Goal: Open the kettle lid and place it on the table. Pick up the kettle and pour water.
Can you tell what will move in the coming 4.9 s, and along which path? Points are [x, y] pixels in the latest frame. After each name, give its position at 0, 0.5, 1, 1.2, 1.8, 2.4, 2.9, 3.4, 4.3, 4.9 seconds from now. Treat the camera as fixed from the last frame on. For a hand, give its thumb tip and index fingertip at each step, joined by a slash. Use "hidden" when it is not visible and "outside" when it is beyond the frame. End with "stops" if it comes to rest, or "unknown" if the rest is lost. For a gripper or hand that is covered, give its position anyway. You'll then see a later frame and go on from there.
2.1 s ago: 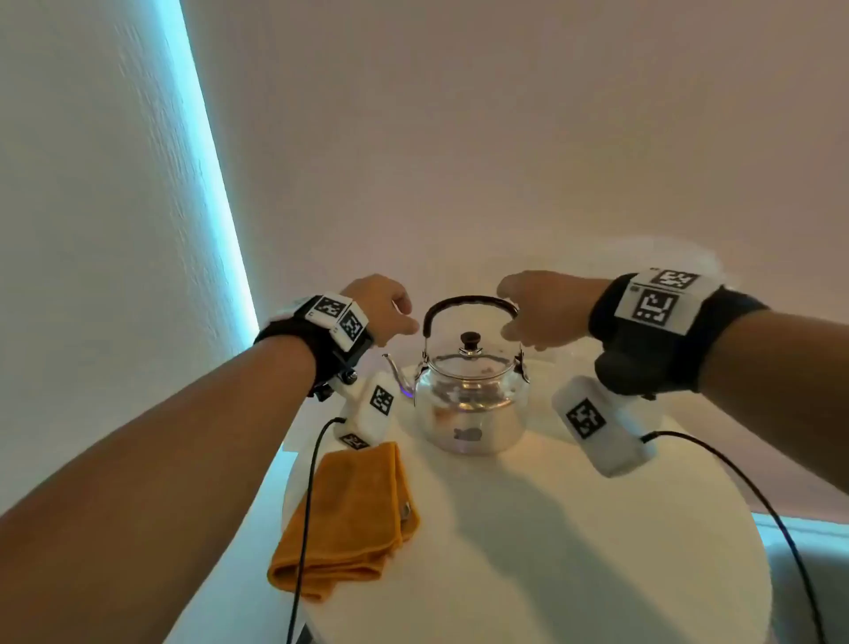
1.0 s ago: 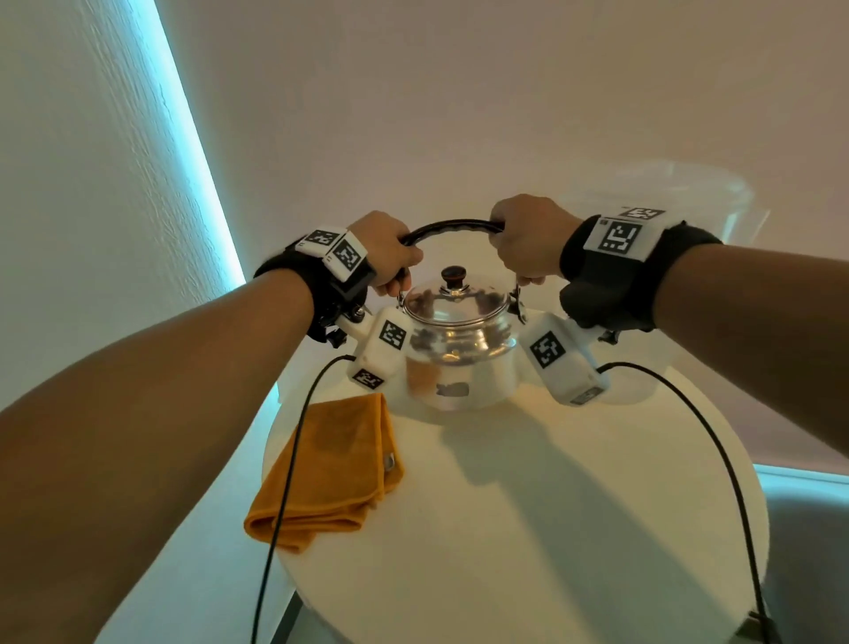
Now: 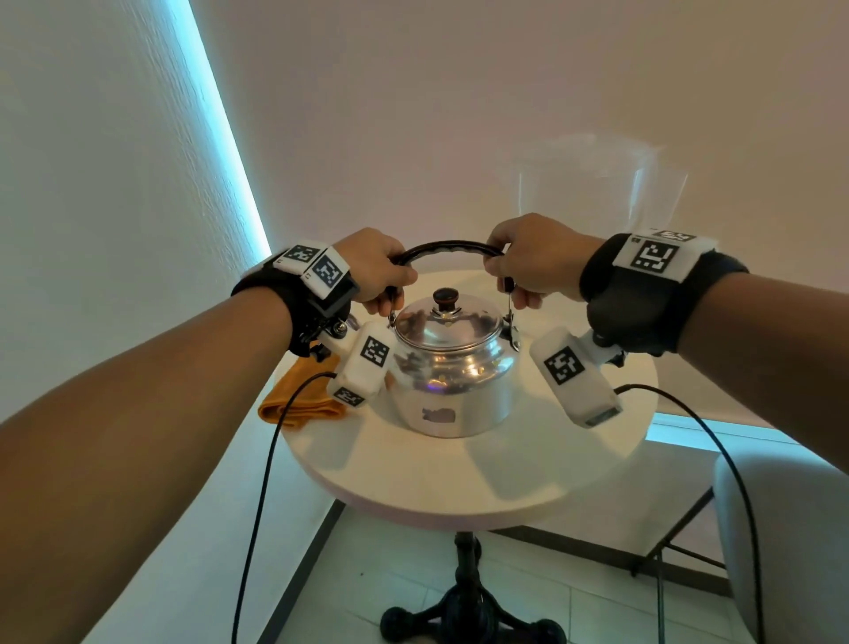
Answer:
silver kettle with black handle: [450, 385] [453, 386] [450, 388] [450, 388] [464, 389] [463, 388] [444, 385] [445, 293] stops
silver kettle lid with dark knob: [447, 323] [447, 323] [447, 323] [447, 323] [467, 331] [464, 322] [437, 305] [528, 378] [598, 401] [575, 393]
left hand: [412, 273]/[407, 282] [416, 289]/[408, 284] [422, 290]/[411, 281] [437, 252]/[422, 233] [471, 296]/[449, 302] [467, 290]/[455, 291] [437, 281]/[439, 281] [540, 351]/[526, 348] [593, 376]/[576, 367] [556, 275]/[533, 279]
right hand: [489, 260]/[485, 267] [493, 269]/[489, 266] [493, 281]/[486, 264] [493, 258]/[488, 260] [493, 256]/[484, 262] [490, 259]/[480, 262] [482, 256]/[476, 261] [511, 257]/[509, 252] [624, 259]/[644, 265] [622, 228]/[653, 218]

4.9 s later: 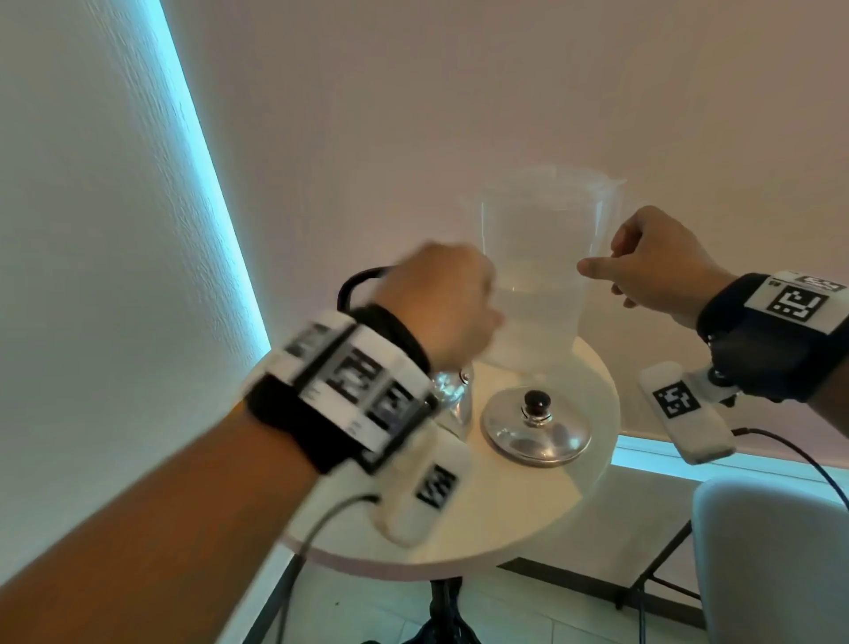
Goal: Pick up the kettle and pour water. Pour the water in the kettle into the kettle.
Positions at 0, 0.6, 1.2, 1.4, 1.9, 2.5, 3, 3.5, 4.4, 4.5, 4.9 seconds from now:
silver kettle with black handle: [448, 396] [391, 402] [397, 399] stops
clear plastic pitcher: [540, 268] [540, 268] [540, 268] [540, 268] [540, 268] [546, 253] [547, 251] [621, 224] [588, 285] [588, 291] [563, 299]
left hand: [504, 311]/[482, 314] [374, 282]/[374, 291] [382, 301]/[370, 312] [383, 288]/[369, 299] [485, 255]/[437, 217] [566, 288]/[477, 255] [578, 282]/[480, 243] [679, 264]/[540, 227] [679, 295]/[529, 305] [674, 295]/[533, 313] [658, 291]/[537, 323]
right hand: [580, 261]/[612, 252] [407, 394]/[444, 286] [416, 383]/[446, 278] [418, 349]/[453, 281] [622, 172]/[639, 213] [615, 174]/[585, 219] [628, 159]/[595, 196] [740, 54]/[660, 124] [619, 86]/[619, 157] [600, 103]/[614, 156] [536, 131]/[562, 170]

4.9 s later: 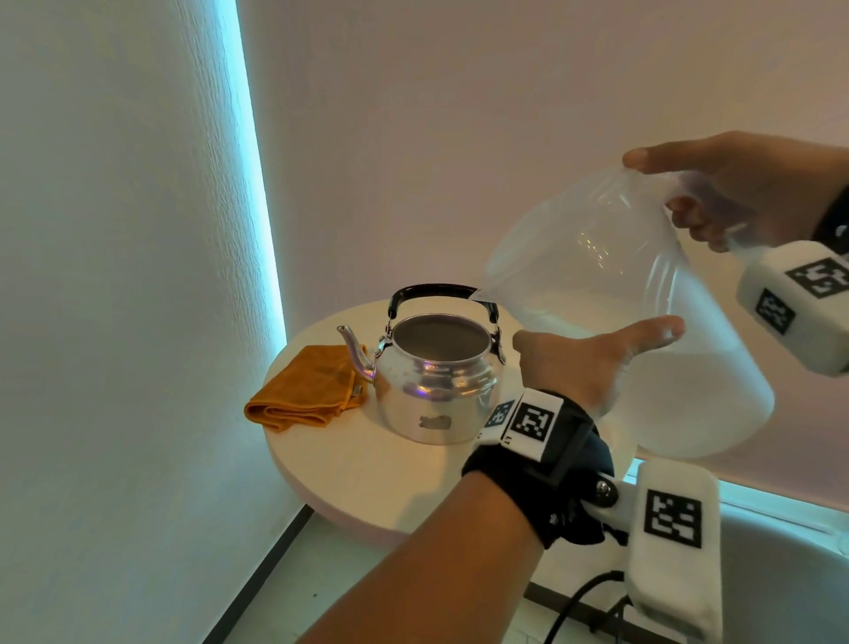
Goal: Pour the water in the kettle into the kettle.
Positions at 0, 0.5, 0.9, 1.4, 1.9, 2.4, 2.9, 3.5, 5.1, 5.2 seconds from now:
clear plastic pitcher: [629, 308] [604, 299] [596, 297] [607, 292] [615, 286] [614, 282] [611, 278] [608, 277] hidden hidden
left hand: [716, 310]/[581, 331] [686, 293]/[606, 336] [669, 297]/[583, 330] [680, 303]/[602, 330] [687, 296]/[600, 316] [695, 290]/[611, 314] [678, 281]/[599, 307] [673, 283]/[608, 308] unknown
right hand: [630, 158]/[624, 195] [554, 162]/[575, 195] [540, 173]/[576, 197] [551, 167]/[587, 189] [553, 158]/[602, 177] [550, 152]/[582, 182] [553, 149]/[594, 174] [548, 150]/[595, 169] unknown

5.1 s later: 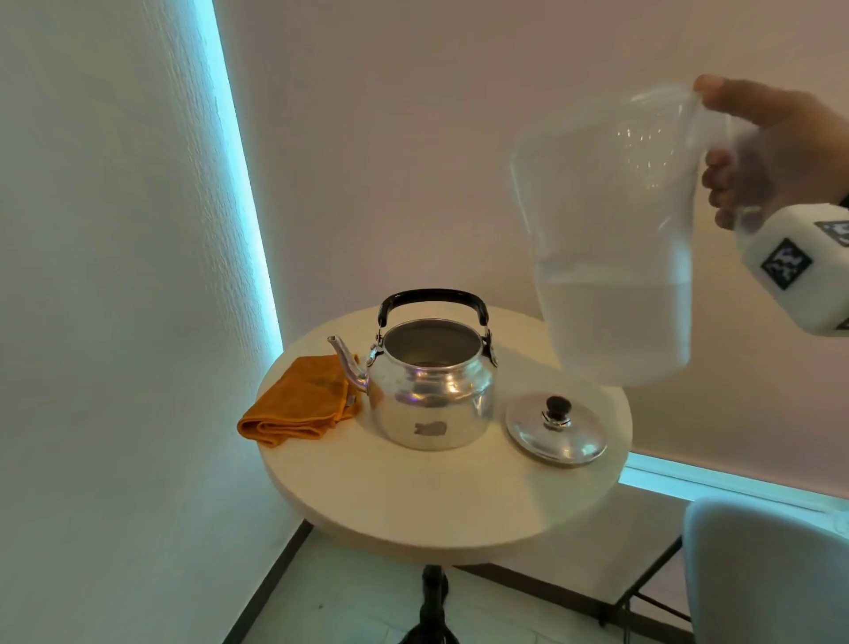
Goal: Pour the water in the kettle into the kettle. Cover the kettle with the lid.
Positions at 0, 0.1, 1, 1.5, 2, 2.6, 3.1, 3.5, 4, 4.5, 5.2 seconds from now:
silver kettle lid with dark knob: [556, 429] [556, 429] [556, 429] [556, 429] [556, 429] hidden hidden hidden [441, 336] [442, 345] [440, 348]

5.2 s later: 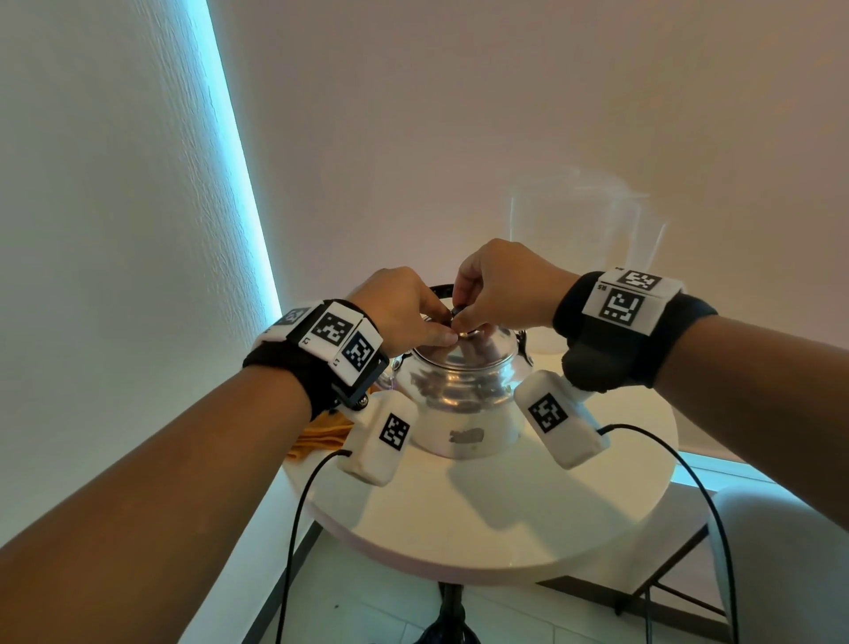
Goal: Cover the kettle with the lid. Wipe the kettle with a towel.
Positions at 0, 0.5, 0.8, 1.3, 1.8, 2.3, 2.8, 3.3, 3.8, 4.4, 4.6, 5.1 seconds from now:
orange towel: [320, 433] [320, 433] [320, 433] [320, 433] [314, 402] [268, 360] [460, 320] [501, 350] [498, 395] [556, 428] [535, 399] [549, 400]
left hand: [460, 330]/[456, 317] [459, 331]/[455, 319] [458, 333]/[454, 322] [368, 283]/[364, 282] [331, 386]/[284, 389] [288, 342]/[277, 342] [431, 333]/[436, 320] [460, 337]/[462, 340] [484, 347]/[489, 350] [527, 356]/[514, 333] [500, 371]/[500, 359] [520, 378]/[509, 373]
right hand: [450, 325]/[459, 311] [449, 326]/[457, 311] [448, 326]/[456, 312] [449, 328]/[456, 315] [489, 314]/[499, 299] [507, 325]/[514, 305] [497, 362]/[481, 313] [498, 359]/[483, 316] [496, 362]/[483, 325] [508, 335]/[487, 333] stops

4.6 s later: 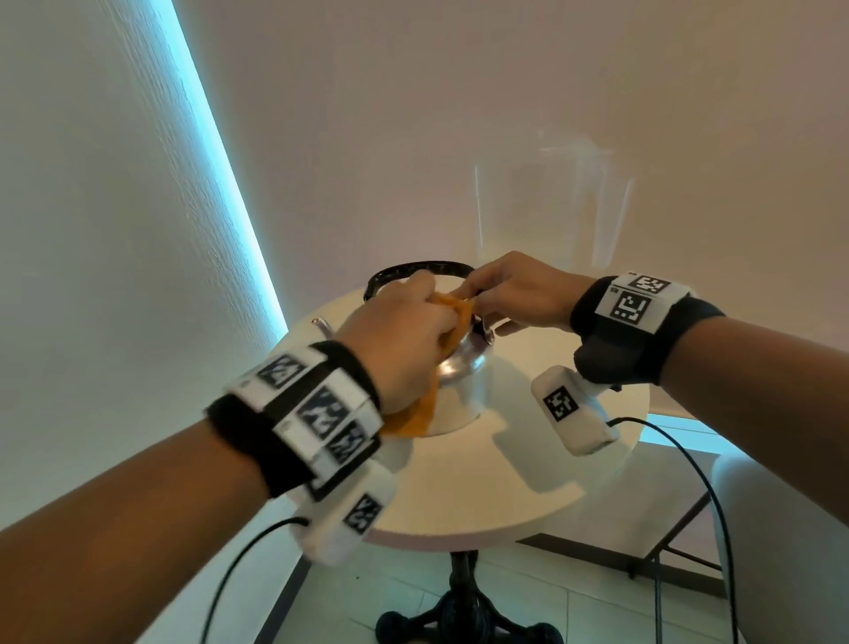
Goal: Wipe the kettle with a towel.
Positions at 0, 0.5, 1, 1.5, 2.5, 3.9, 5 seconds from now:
orange towel: [431, 365] [447, 365] [450, 299] [417, 344] [367, 369] [464, 376] [349, 389]
left hand: [450, 343]/[454, 331] [470, 349]/[464, 344] [499, 348]/[513, 328] [507, 380]/[513, 374] [402, 376]/[409, 368] [534, 446]/[526, 428] [363, 409]/[357, 417]
right hand: [464, 304]/[446, 310] [470, 302]/[450, 310] [473, 305]/[465, 315] [464, 300]/[459, 310] [467, 303]/[459, 307] [462, 326]/[460, 313] [458, 327]/[459, 314]

